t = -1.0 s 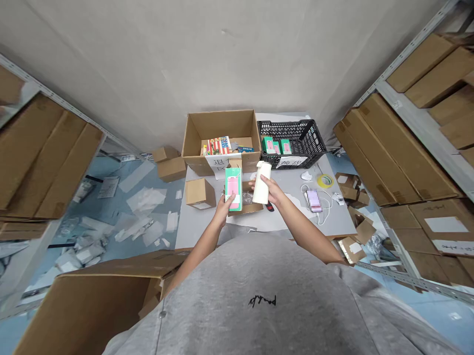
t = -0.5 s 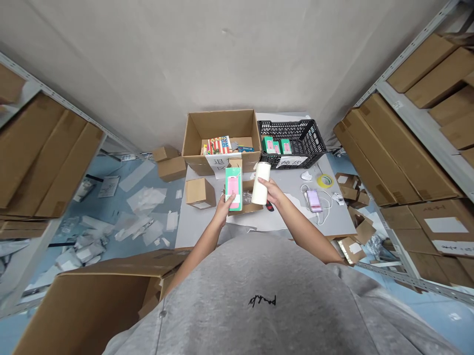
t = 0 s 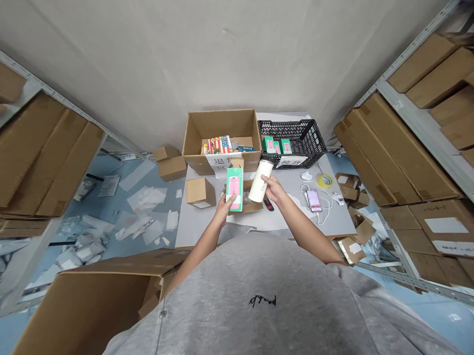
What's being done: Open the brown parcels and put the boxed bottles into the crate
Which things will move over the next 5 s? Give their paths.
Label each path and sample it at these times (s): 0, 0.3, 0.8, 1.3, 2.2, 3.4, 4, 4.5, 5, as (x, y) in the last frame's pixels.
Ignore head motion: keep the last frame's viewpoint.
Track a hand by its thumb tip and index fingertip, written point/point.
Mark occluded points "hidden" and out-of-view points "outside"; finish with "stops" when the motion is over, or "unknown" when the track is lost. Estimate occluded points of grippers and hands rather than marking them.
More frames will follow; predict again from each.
green and pink bottle box: (234, 189) (241, 194) (244, 198) (243, 198) (242, 198) (240, 198) (238, 198) (239, 197) (244, 195)
cream white bottle: (261, 181) (272, 157) (262, 158) (264, 159) (256, 171) (245, 177) (241, 176) hidden hidden
left hand: (236, 194)/(234, 193) (242, 199)/(238, 195) (243, 204)/(239, 197) (242, 205)/(238, 196) (242, 204)/(238, 192) (241, 204)/(235, 191) (241, 204)/(235, 192) (240, 204)/(235, 193) (247, 207)/(240, 191)
right hand: (262, 176)/(263, 174) (276, 151)/(275, 149) (262, 153)/(263, 147) (265, 155)/(265, 150) (259, 166)/(265, 149) (247, 180)/(248, 163) (247, 178)/(245, 168) (246, 178)/(247, 181) (247, 180)/(262, 153)

